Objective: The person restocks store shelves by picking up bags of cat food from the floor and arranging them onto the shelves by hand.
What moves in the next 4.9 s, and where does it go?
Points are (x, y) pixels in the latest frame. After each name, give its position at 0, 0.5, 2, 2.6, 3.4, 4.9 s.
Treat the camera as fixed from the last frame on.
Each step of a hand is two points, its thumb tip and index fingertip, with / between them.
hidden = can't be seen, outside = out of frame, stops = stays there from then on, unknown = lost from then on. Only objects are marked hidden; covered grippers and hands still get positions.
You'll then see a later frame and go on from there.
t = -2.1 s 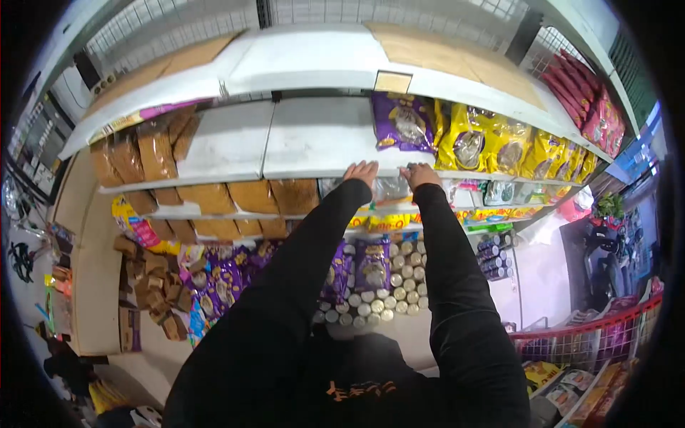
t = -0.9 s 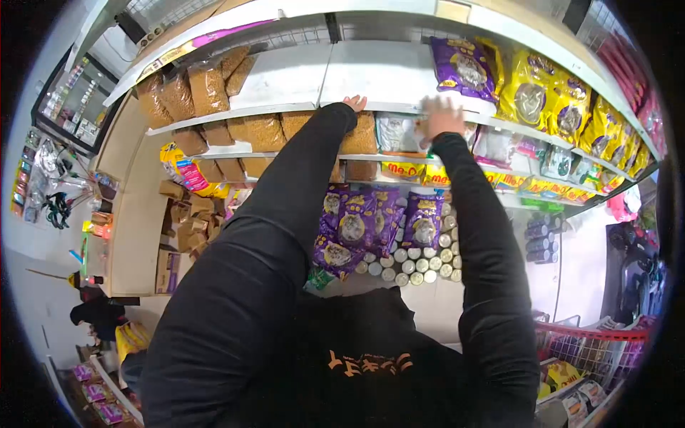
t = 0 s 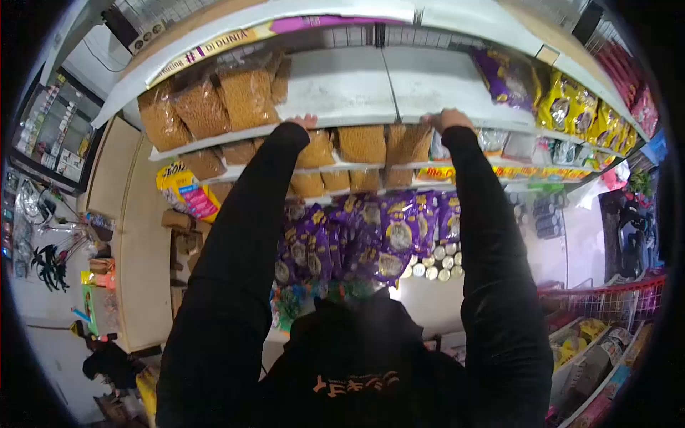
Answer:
purple Bolt cat food bag: hidden (271, 242) (271, 242) (268, 244) (294, 239) (376, 223)
left hand: (309, 136)/(315, 119) (313, 122)/(305, 118) (284, 262)/(287, 267) (264, 252)/(265, 256) (293, 255)/(291, 254) (295, 244)/(288, 245)
right hand: (425, 118)/(444, 122) (422, 116)/(447, 116) (309, 260)/(312, 255) (285, 269)/(295, 267) (317, 249)/(321, 250) (302, 232)/(302, 228)

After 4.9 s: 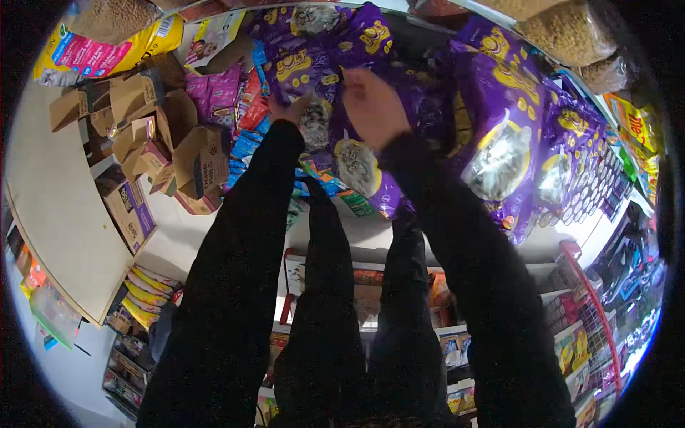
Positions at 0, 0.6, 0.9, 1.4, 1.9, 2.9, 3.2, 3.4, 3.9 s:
purple Bolt cat food bag: (359, 155) (359, 155) (359, 155) (359, 155) (359, 155) (309, 112) (308, 128) outside hidden
purple Bolt cat food bag: (302, 94) (289, 94) (279, 73) (507, 148) (479, 94) (479, 94) (479, 94) (479, 94) hidden
left hand: (304, 93)/(285, 92) (275, 103)/(249, 100) (262, 94)/(234, 79) (533, 175)/(519, 123) (518, 139)/(518, 124) (302, 123)/(276, 109) (271, 145)/(242, 122) unknown
right hand: (350, 89)/(349, 74) (308, 94)/(323, 65) (307, 95)/(323, 66) (552, 204)/(573, 178) (571, 167)/(578, 153) (319, 124)/(331, 98) (378, 105)/(382, 82) (513, 391)/(609, 322) unknown

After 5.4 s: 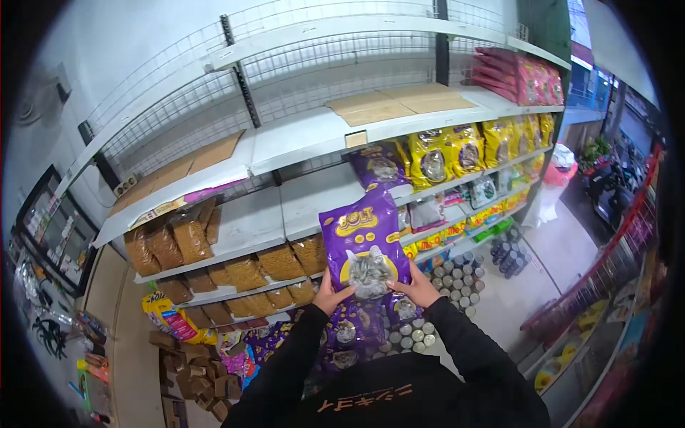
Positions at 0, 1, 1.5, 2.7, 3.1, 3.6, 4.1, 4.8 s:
purple Bolt cat food bag: (364, 248) (389, 181) (384, 176) (384, 171) (379, 165) stops
left hand: (354, 288)/(341, 259) (382, 200)/(363, 180) (373, 184)/(360, 170) (378, 161)/(359, 158) (375, 210)/(363, 199) (331, 274)/(331, 267) (290, 347)/(293, 343) (270, 370)/(272, 366)
right hand: (391, 285)/(394, 260) (408, 203)/(413, 189) (407, 178)/(405, 172) (400, 202)/(404, 192) (399, 202)/(404, 193) (390, 239)/(387, 240) (318, 343)/(314, 342) (304, 344)/(301, 344)

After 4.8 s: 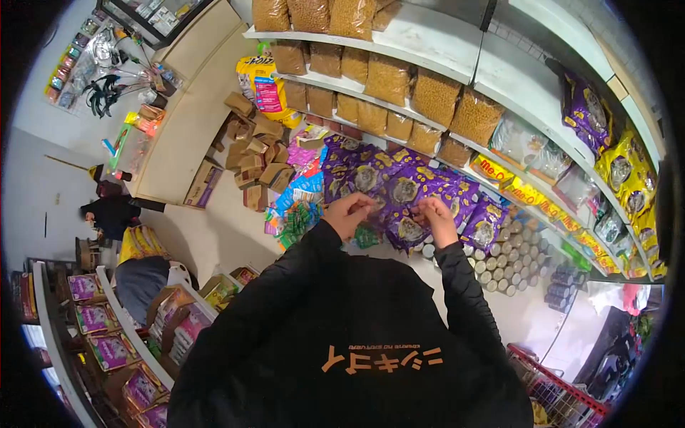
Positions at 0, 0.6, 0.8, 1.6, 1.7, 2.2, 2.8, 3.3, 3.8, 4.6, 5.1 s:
purple Bolt cat food bag: hidden (346, 144) (346, 144) (346, 144) (346, 144) (346, 144) (346, 144) (344, 147) (342, 135) (350, 116) (351, 35)
left hand: (365, 209)/(370, 205) (364, 199)/(368, 197) (349, 186)/(355, 185) (335, 155)/(339, 156) (336, 166)/(340, 166) (345, 175)/(347, 176) (343, 171)/(342, 168) (342, 164)/(341, 163) (332, 148)/(332, 146) (339, 165)/(350, 168) (345, 129)/(353, 106)
right hand: (423, 207)/(419, 204) (417, 213)/(413, 209) (405, 214)/(402, 211) (368, 179)/(376, 175) (371, 185)/(377, 182) (370, 171)/(373, 169) (344, 157)/(346, 154) (340, 163)/(339, 164) (348, 149)/(345, 154) (339, 170)/(350, 160) (366, 155)/(388, 146)

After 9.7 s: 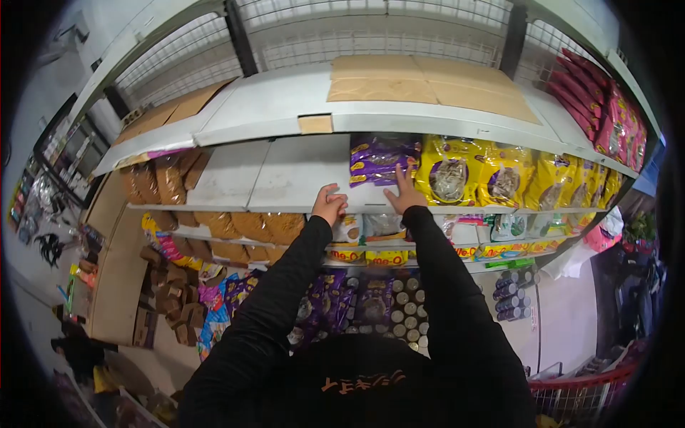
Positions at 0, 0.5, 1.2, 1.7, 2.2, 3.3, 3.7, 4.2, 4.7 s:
left hand: (342, 197)/(337, 185) (297, 286)/(299, 279) (223, 333)/(227, 329) (190, 339)/(193, 335) (173, 316)/(176, 311) (146, 282)/(149, 280) (175, 294)/(179, 293) (201, 314)/(204, 315) (221, 305)/(222, 305)
right hand: (386, 192)/(400, 165) (384, 259)/(377, 260) (243, 340)/(238, 335) (246, 323)/(242, 319) (219, 319)/(219, 309) (176, 300)/(179, 293) (200, 288)/(206, 276) (212, 315)/(218, 312) (222, 299)/(226, 295)

